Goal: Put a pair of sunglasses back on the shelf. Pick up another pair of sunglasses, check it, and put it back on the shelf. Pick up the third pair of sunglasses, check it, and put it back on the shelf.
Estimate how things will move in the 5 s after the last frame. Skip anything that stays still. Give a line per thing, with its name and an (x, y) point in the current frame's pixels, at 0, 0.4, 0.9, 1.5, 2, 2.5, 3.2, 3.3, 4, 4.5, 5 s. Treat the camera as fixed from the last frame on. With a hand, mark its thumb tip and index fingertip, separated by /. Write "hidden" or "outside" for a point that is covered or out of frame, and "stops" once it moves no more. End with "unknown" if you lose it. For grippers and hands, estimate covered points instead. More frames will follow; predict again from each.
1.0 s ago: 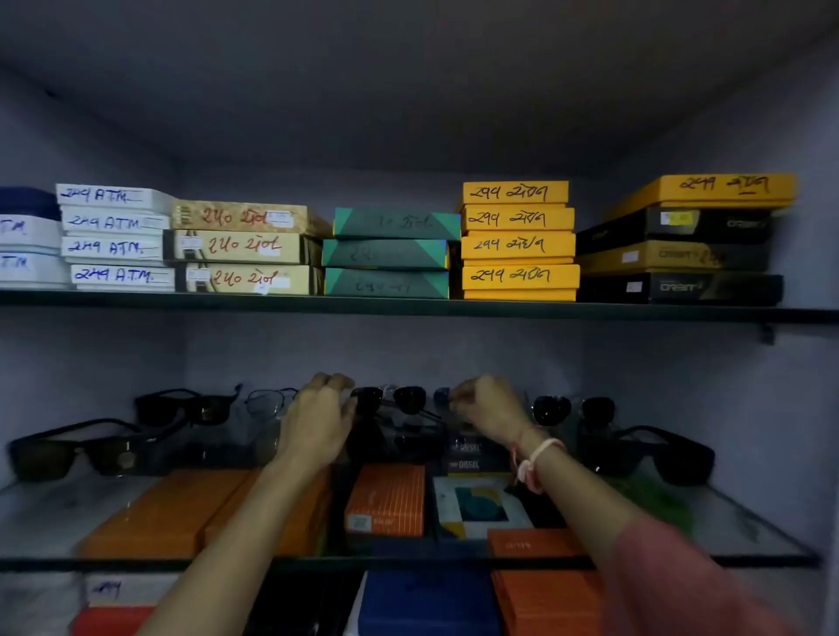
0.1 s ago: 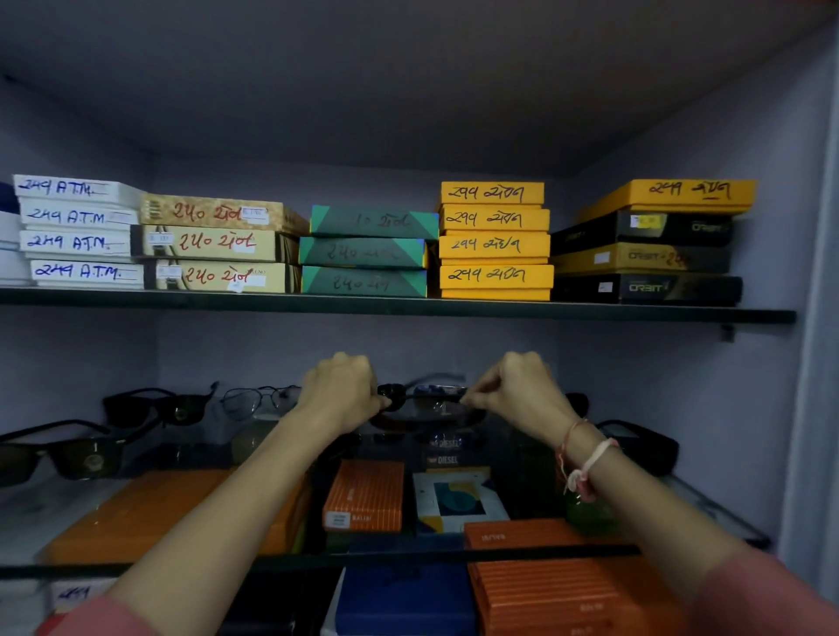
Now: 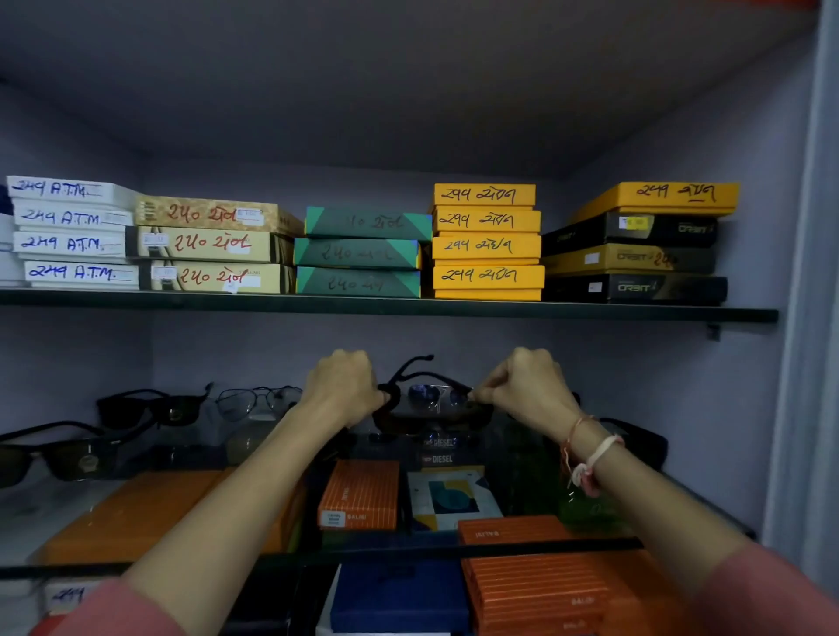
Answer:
dark sunglasses with olive-tinted lenses: (433, 417) (471, 421) (475, 442) stops
black sunglasses: hidden hidden hidden (356, 438) (320, 426) (333, 416) (366, 441) (367, 443) (357, 445) stops
brown-framed sunglasses: (253, 442) (253, 442) (253, 442) (253, 442) (253, 442) (253, 442) (253, 442) (253, 442) (251, 437) (235, 386) (231, 375)
left hand: (389, 390)/(367, 397) (412, 397)/(409, 416) (427, 423)/(421, 434) (295, 424)/(276, 415) (251, 401)/(232, 414) (296, 398)/(283, 402) (313, 416)/(297, 421) (315, 419)/(299, 423) (224, 420)/(216, 421) (201, 387)/(207, 390) (215, 383)/(223, 382)
right hand: (469, 391)/(478, 390) (523, 392)/(543, 402) (512, 419)/(534, 418) (360, 410)/(382, 414) (323, 424)/(338, 418) (344, 390)/(362, 391) (396, 418)/(420, 410) (397, 423)/(420, 414) (315, 398)/(313, 399) (231, 382)/(222, 399) (235, 388)/(241, 388)

